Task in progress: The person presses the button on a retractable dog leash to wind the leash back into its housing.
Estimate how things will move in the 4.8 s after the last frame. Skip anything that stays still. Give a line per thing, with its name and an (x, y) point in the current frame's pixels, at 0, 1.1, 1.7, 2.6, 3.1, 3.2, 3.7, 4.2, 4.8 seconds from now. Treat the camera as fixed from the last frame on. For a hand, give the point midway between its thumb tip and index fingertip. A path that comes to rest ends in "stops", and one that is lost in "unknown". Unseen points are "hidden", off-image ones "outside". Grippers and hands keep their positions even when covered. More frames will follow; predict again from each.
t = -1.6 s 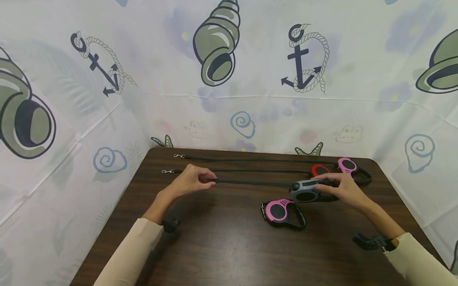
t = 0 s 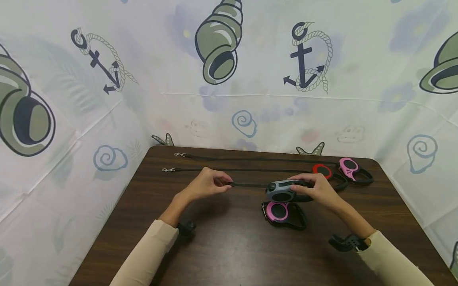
gray retractable dog leash: (287, 191) (269, 193) (261, 193) (256, 194) (248, 194) (246, 194) (233, 198) (230, 204) (229, 208)
left hand: (225, 185) (229, 190) (233, 190) (231, 191) (222, 189) (220, 188) (208, 190) (205, 194) (205, 196)
right hand: (284, 184) (267, 185) (260, 186) (254, 188) (245, 186) (243, 186) (232, 189) (228, 192) (228, 197)

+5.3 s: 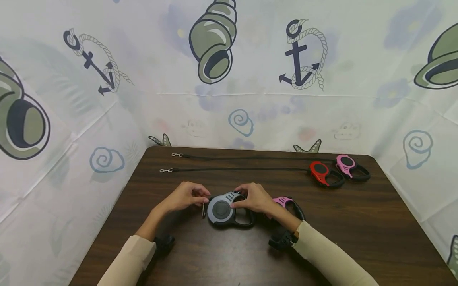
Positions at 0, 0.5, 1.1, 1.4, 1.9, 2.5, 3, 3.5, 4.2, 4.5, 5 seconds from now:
left hand: (203, 200) (204, 203) (202, 201) (200, 200) (197, 190) (189, 183) (181, 180) (175, 174) (171, 171) stops
right hand: (227, 198) (228, 201) (228, 201) (232, 196) (248, 190) (275, 187) (294, 186) (311, 182) (319, 180) (317, 180) (315, 179)

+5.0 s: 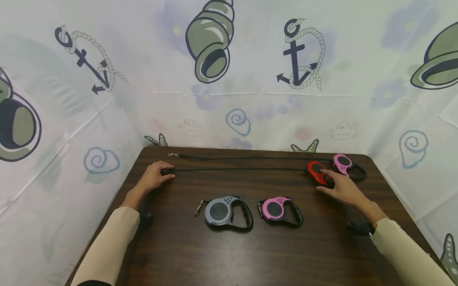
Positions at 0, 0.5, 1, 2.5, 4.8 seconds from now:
red retractable dog leash: (321, 173) (321, 174) (322, 176) (327, 176) (334, 179)
right hand: (312, 179) (312, 179) (311, 179) (318, 177) (332, 168)

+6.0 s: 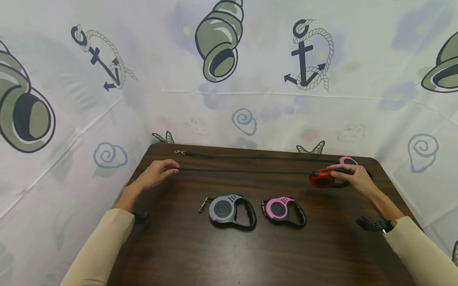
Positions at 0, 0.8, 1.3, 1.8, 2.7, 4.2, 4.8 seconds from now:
red retractable dog leash: (327, 179) (315, 178) (310, 177) (305, 176) (294, 175) (279, 174) (272, 174)
left hand: (173, 169) (182, 168) (186, 168) (190, 168) (201, 168) (223, 168) (231, 170)
right hand: (324, 171) (312, 171) (307, 170) (302, 170) (291, 169) (275, 166) (268, 167)

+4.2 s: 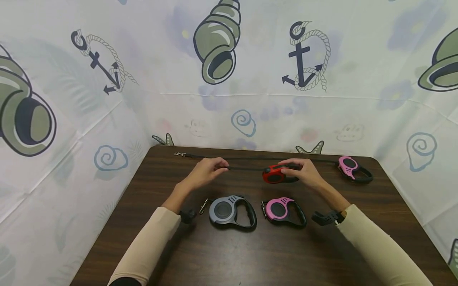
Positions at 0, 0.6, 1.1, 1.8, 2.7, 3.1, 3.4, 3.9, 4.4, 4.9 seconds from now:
red retractable dog leash: (278, 174) (271, 174) (268, 175) (267, 176) (271, 179) (273, 181) (274, 181) (274, 183) stops
left hand: (222, 169) (230, 171) (239, 173) (244, 174) (249, 178) (250, 179) (250, 179) (249, 183) (247, 183) (244, 182)
right hand: (275, 167) (267, 168) (264, 168) (263, 169) (267, 171) (269, 171) (269, 174) (270, 176) (271, 177) (277, 176)

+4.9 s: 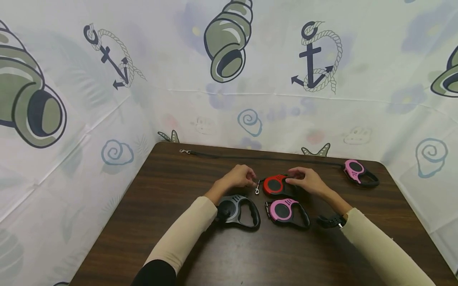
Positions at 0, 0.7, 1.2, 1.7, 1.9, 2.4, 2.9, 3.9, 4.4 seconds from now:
left hand: (249, 182) (225, 171) (212, 168) (198, 160) (193, 158) (190, 157) (191, 155) (188, 161) (187, 163)
right hand: (282, 176) (302, 177) (317, 178) (333, 177) (341, 178) (345, 179) (344, 179) (346, 180) (350, 180)

